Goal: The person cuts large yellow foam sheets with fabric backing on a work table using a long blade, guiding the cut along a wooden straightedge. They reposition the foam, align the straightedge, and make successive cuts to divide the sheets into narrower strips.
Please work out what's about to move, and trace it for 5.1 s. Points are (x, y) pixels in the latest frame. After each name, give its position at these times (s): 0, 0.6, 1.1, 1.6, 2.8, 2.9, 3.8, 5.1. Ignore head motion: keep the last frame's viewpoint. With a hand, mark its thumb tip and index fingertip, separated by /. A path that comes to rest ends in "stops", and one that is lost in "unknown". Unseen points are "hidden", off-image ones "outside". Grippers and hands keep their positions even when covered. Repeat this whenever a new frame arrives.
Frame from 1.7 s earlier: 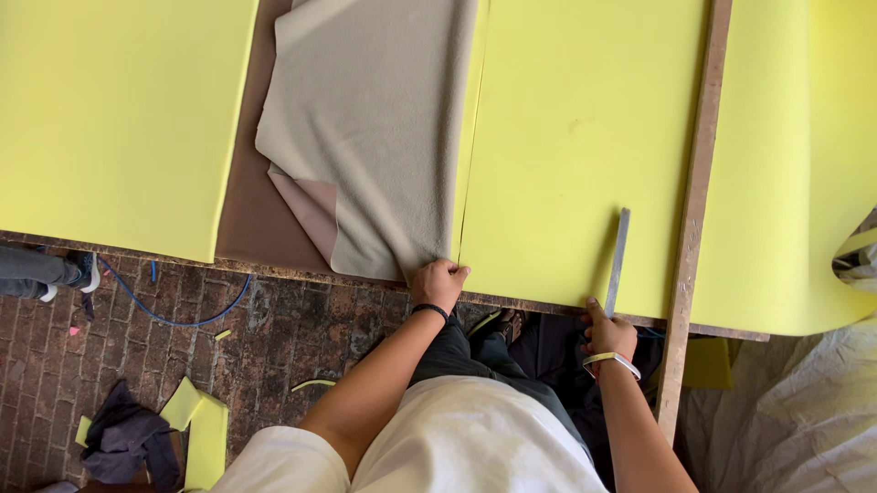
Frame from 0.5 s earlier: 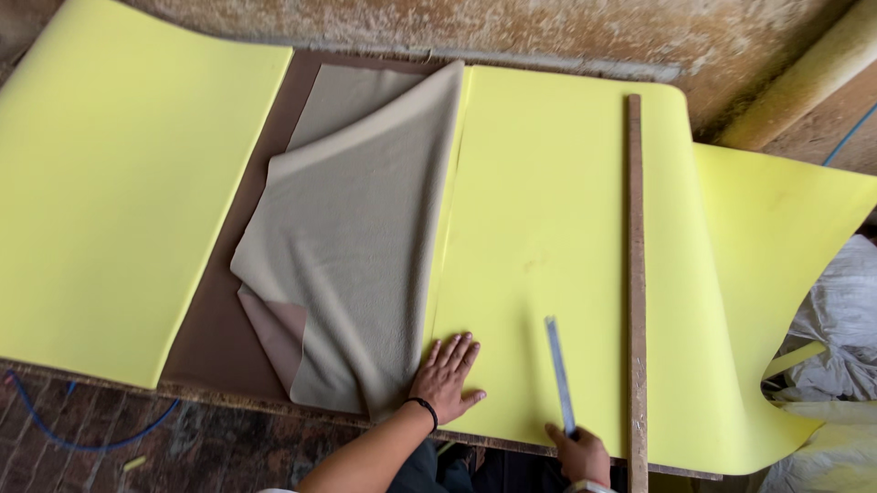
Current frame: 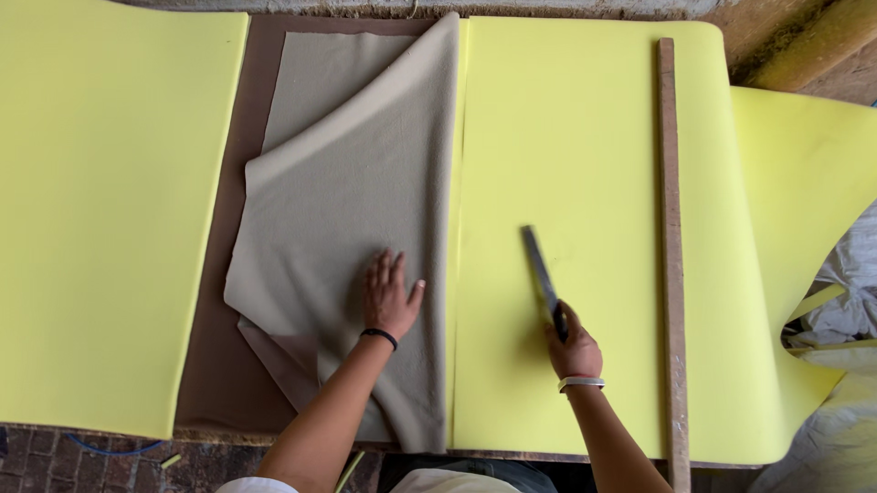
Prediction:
long metal blade: (544, 281) (632, 298) (681, 262) (631, 241) (665, 285) (665, 285) (665, 285) (654, 332)
brown fabric sheet with beige underside: (336, 233) (336, 233) (336, 233) (323, 237) (380, 288) (401, 280) (453, 270) (436, 218)
long wooden straightedge: (673, 260) (670, 275) (685, 232) (706, 123) stops
left hand: (419, 281)/(398, 252) (450, 300)/(429, 263) (443, 331)/(423, 297) (402, 336)/(400, 315) (447, 355)/(459, 319) (446, 358)/(444, 314) (628, 365)/(609, 338) (622, 229)/(606, 207)
right hand: (548, 326)/(562, 302) (627, 350)/(644, 338) (678, 306)/(694, 300) (610, 286)/(633, 268) (568, 382)/(574, 354) (625, 385)/(640, 375) (690, 441)/(703, 455) (621, 348)/(616, 338)

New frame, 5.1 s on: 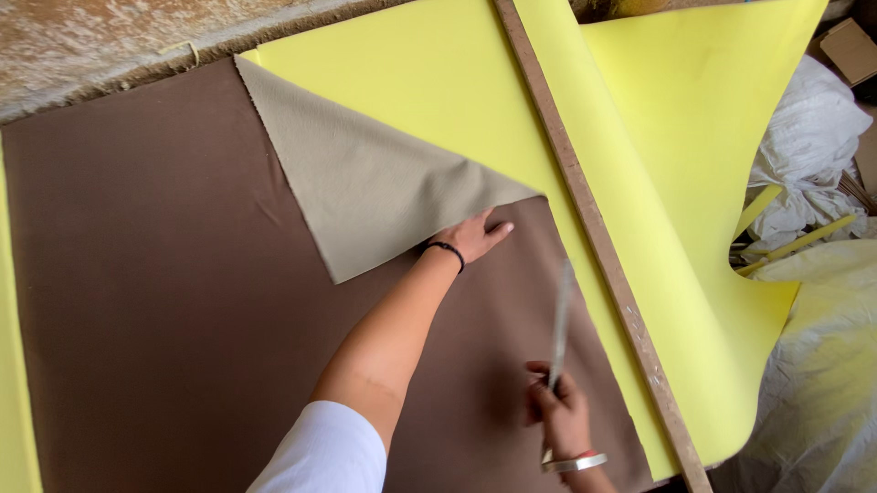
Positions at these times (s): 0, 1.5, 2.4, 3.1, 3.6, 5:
long metal blade: (559, 349) (535, 39) (422, 23) (461, 26) (507, 46) (494, 60)
brown fabric sheet with beige underside: (302, 288) (291, 210) (311, 214) stops
left hand: (507, 229)/(488, 205) (348, 53)/(314, 17) (329, 53)/(303, 25) (471, 78)/(457, 35) (477, 53)/(465, 13) (474, 34)/(465, 0)
right hand: (533, 374)/(529, 360) (505, 53)/(493, 47) (436, 48)/(432, 15) (479, 85)/(506, 67) (519, 89)/(525, 83) (509, 111)/(506, 77)

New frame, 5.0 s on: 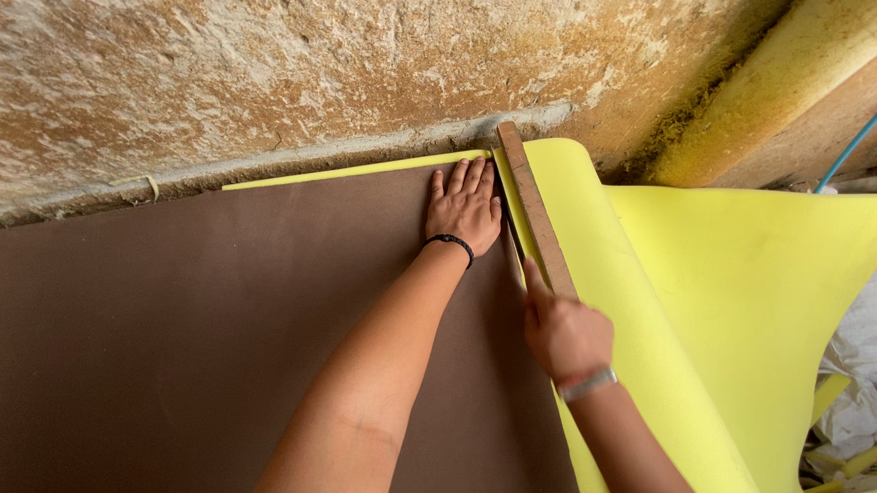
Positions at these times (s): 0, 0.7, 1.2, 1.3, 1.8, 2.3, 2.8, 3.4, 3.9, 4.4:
long metal blade: (515, 240) (537, 328) (555, 418) (544, 394) (562, 488) outside outside outside outside outside
left hand: (494, 198)/(486, 162) (492, 199)/(485, 161) (507, 408)/(489, 342) outside/(516, 417) outside/(524, 428) outside outside outside outside outside
right hand: (530, 296)/(527, 255) (558, 406)/(553, 350) outside/(580, 462) outside/(574, 457) outside outside outside outside outside outside

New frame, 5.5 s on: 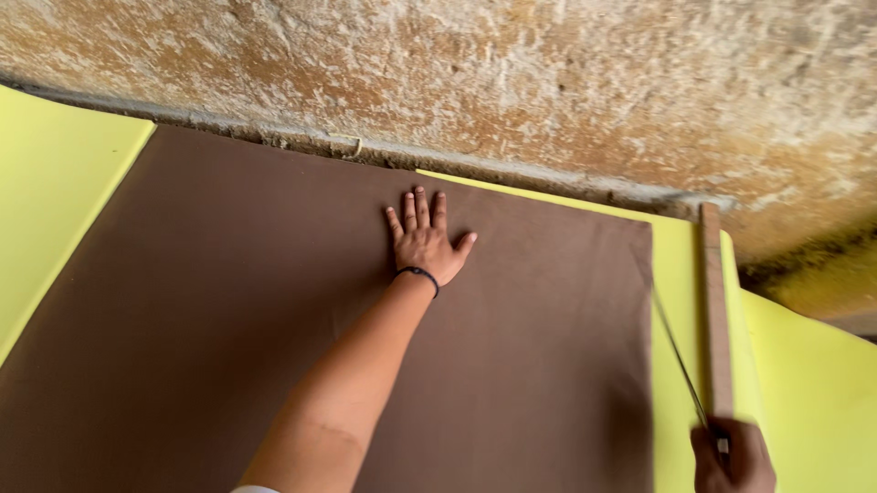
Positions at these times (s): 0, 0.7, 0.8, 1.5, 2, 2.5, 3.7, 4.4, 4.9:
long metal blade: (678, 356) (477, 180) (462, 174) (494, 184) (507, 191) (530, 195) (656, 219) (721, 232) (735, 232)
left hand: (470, 235)/(435, 192) (470, 214)/(427, 176) (469, 213)/(426, 175) (469, 215)/(427, 178) (465, 215)/(424, 178) (462, 214)/(422, 177) (631, 298)/(623, 241) stops
right hand: (686, 414)/(703, 405) (533, 195)/(530, 186) (523, 191)/(517, 181) (547, 193)/(538, 187) (576, 207)/(563, 197) (614, 211)/(592, 197) (735, 235)/(716, 219) (801, 244)/(778, 222) (827, 250)/(805, 233)

